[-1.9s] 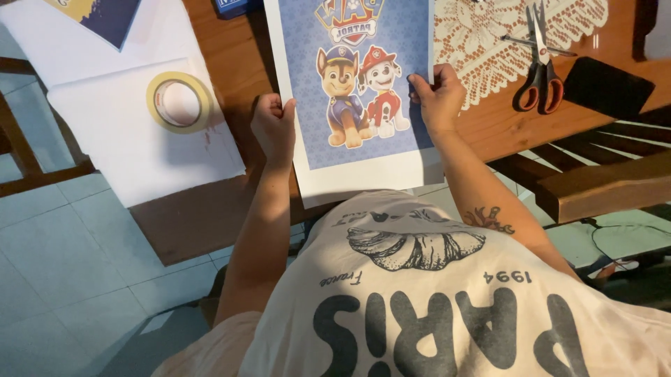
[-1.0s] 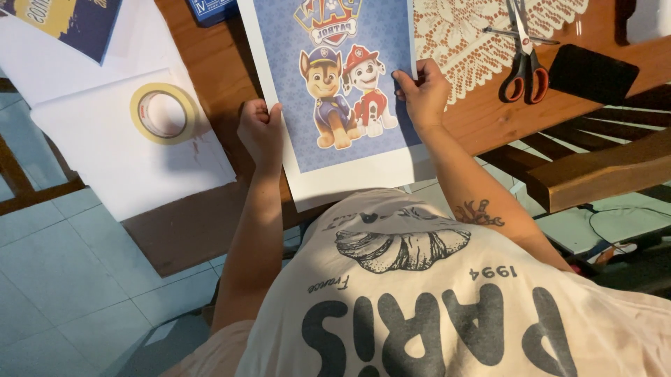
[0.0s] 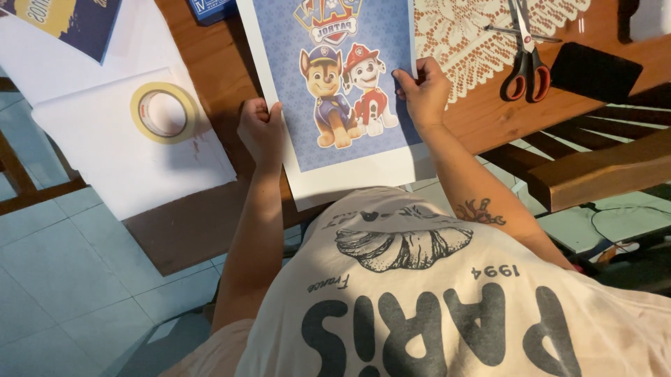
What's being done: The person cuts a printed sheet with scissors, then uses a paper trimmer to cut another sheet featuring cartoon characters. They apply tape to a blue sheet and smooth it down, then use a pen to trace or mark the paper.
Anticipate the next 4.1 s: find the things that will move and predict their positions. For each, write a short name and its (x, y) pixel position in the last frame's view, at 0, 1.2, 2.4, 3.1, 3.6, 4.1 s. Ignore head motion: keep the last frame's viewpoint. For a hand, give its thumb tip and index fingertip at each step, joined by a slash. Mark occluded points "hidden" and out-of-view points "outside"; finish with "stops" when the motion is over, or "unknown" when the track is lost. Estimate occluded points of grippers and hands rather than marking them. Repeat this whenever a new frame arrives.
Paw Patrol printed sheet: (333, 67) (334, 66) (334, 66) (333, 68) (339, 81) (342, 77)
left hand: (276, 107)/(270, 114) (277, 107)/(271, 113) (277, 106)/(271, 112) (268, 108)/(252, 101) (328, 125)/(307, 94) (310, 129)/(277, 103)
right hand: (397, 70)/(410, 77) (398, 69)/(410, 75) (397, 69)/(412, 76) (412, 71)/(437, 55) (367, 125)/(376, 85) (391, 110)/(412, 77)

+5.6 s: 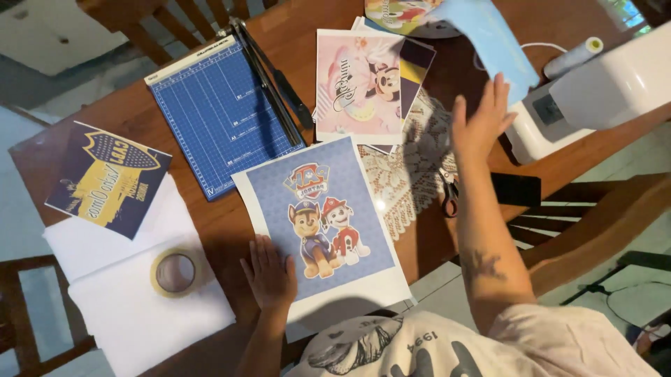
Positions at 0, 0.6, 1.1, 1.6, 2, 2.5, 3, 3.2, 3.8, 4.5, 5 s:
Paw Patrol printed sheet: (321, 225) (343, 231) (337, 227) (341, 235) (341, 239) (340, 237) stops
light blue taped paper template: (491, 40) (341, 229) (338, 234) (344, 246) (344, 252) (345, 249) (342, 248) (341, 247) (342, 242) stops
left hand: (291, 257)/(265, 238) (287, 224)/(298, 203) (296, 262)/(288, 242) (334, 287)/(314, 254) (310, 277)/(295, 252) (310, 270)/(287, 252) (316, 272)/(284, 255) (313, 273)/(286, 253) (307, 275)/(282, 253) stops
right hand: (460, 100)/(486, 82) (351, 315)/(344, 301) (378, 217)/(389, 195) (358, 262)/(365, 224) (316, 288)/(309, 256) (318, 287)/(311, 255) (314, 289)/(306, 258) (311, 289)/(303, 259) (305, 241)/(291, 218) (285, 237)/(289, 233) (283, 235)/(289, 233)

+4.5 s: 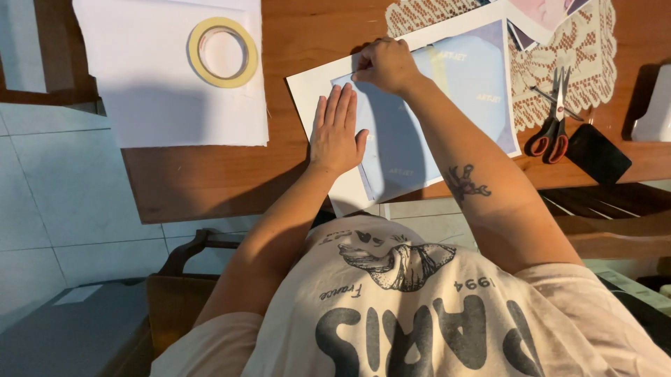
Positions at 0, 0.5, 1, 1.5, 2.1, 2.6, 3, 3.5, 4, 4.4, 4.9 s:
left hand: (368, 130)/(353, 92) (367, 130)/(351, 91) (369, 130)/(351, 91) (373, 127)/(354, 90) (372, 127)/(355, 90) (371, 126)/(355, 91) (371, 127)/(355, 90) (371, 127)/(356, 91) (371, 127)/(361, 91) (385, 127)/(377, 95) (386, 132)/(390, 102)
right hand: (357, 78)/(364, 76) (355, 75)/(364, 77) (357, 76)/(365, 76) (375, 141)/(379, 123) (377, 197)/(382, 195) (376, 197)/(381, 197) (375, 197)/(380, 197) (389, 203)/(383, 200) (387, 207)/(379, 199) (387, 185)/(385, 179) (421, 114)/(437, 86)

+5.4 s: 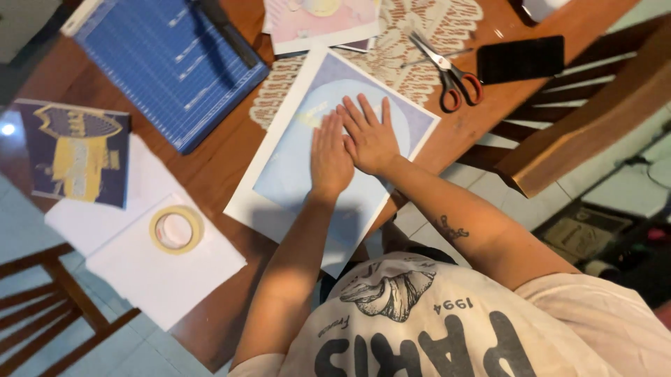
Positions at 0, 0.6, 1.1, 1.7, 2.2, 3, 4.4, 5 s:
thin dark pen: (436, 58) (436, 58) (436, 58) (436, 58) (436, 58) (436, 58) hidden (430, 133)
left hand: (345, 144)/(339, 118) (385, 158)/(349, 105) (386, 158)/(347, 97) (381, 157)/(344, 108) (379, 153)/(337, 111) (379, 152)/(341, 101) (385, 159)/(348, 93) (383, 159)/(345, 92)
right hand: (342, 137)/(336, 108) (392, 161)/(374, 104) (396, 165)/(378, 108) (316, 96)/(309, 69) (297, 102)/(305, 94) (297, 101)/(307, 93) (463, 44)/(455, 38) (418, 135)/(419, 139)

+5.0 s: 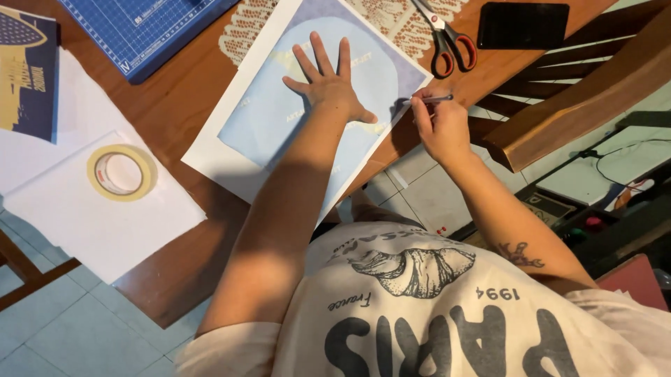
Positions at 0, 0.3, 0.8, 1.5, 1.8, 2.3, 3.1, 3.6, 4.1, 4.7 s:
thin dark pen: (430, 99) (420, 104) (413, 107) (406, 118) (410, 105) (413, 84) (401, 48) (379, 25) (351, 8) (306, 7)
right hand: (417, 100)/(416, 105) (410, 103)/(410, 101) (405, 107)/(406, 105) (396, 121)/(401, 119) (404, 109)/(404, 109) (405, 87)/(405, 88) (392, 51)/(393, 49) (371, 28)/(371, 29) (341, 11)/(344, 13) (295, 13)/(299, 18)

